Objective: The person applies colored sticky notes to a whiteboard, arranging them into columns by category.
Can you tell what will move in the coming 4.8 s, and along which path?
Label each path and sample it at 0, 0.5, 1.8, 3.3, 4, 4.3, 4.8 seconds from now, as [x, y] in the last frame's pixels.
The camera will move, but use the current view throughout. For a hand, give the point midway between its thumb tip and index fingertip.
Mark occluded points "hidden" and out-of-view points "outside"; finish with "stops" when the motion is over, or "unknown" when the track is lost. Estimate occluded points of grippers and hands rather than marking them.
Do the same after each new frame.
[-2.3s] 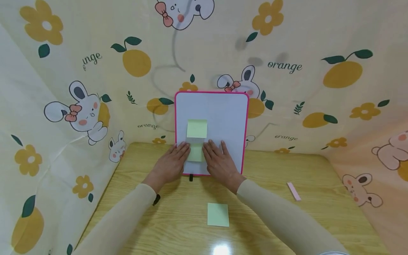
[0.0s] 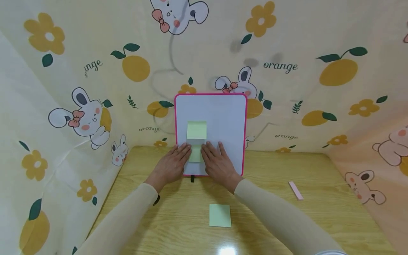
green sticky note pad: [220, 215] [220, 215] [220, 215] [202, 206] [196, 204] stops
narrow pink sticky note pad: [296, 191] [296, 191] [296, 191] [273, 188] [239, 195] [227, 198] [223, 201]
left hand: [191, 158] [194, 169] [212, 201] [210, 221] [204, 217] unknown
right hand: [207, 158] [210, 168] [263, 182] [279, 200] [246, 208] [233, 211] [227, 214]

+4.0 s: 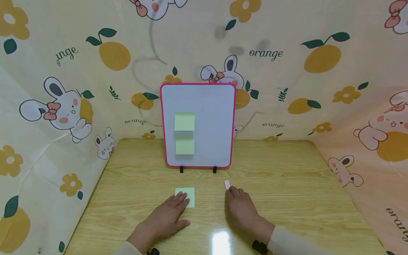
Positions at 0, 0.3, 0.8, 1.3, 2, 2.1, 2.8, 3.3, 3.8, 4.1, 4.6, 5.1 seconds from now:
green sticky note pad: [186, 197] [186, 197] [188, 197] [185, 195] [179, 191] stops
narrow pink sticky note pad: [228, 186] [216, 189] [212, 193] [213, 197] stops
right hand: [234, 198] [222, 202] [216, 205] [224, 202] [219, 203] [219, 204] [218, 203] [220, 201] stops

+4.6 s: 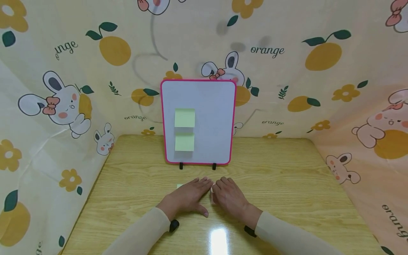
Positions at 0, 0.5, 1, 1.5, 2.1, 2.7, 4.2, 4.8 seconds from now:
pink sticky note strip: hidden [214, 189] [213, 188] [214, 185] [215, 182] [220, 139] [214, 115] [215, 115]
left hand: [215, 198] [213, 207] [216, 208] stops
right hand: [219, 192] [219, 194] [219, 193] [222, 185] [224, 176] [228, 143] [222, 118] [217, 124]

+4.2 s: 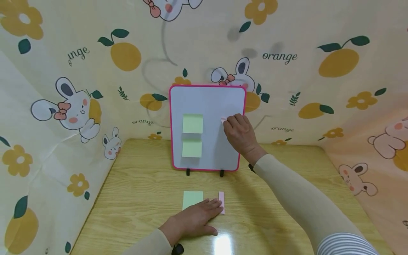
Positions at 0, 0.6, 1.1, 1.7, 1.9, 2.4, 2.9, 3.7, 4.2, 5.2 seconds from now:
left hand: [224, 219] [224, 219] [225, 216] [223, 154] [227, 140] unknown
right hand: [231, 124] [226, 129] [227, 137] [227, 139] [226, 141] [225, 142] [225, 142] [223, 142] [224, 145] [226, 157]

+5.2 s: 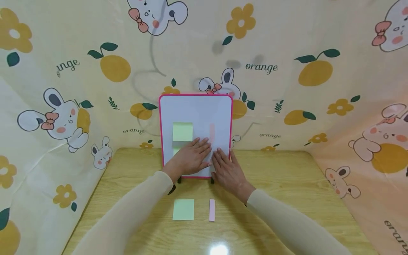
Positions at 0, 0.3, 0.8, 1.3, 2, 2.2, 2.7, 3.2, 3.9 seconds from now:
left hand: [214, 156] [213, 174] [212, 202] [215, 215] stops
right hand: [216, 164] [222, 175] [226, 193] [221, 209] [216, 222] [216, 221] [216, 218] [216, 218] [215, 215]

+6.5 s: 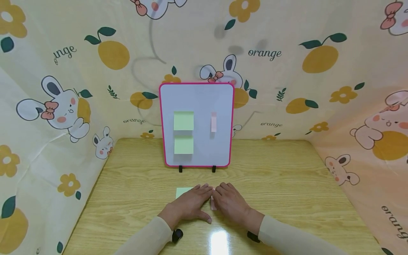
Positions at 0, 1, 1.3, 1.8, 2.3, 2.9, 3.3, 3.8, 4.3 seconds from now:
pink sticky note strip: [213, 196] [213, 193] [213, 191] [214, 185] [215, 159] [213, 142] stops
left hand: [218, 205] [215, 214] stops
right hand: [218, 197] [219, 198] [218, 195] [220, 182] [222, 162] [220, 143] [219, 144] [219, 142] [217, 147]

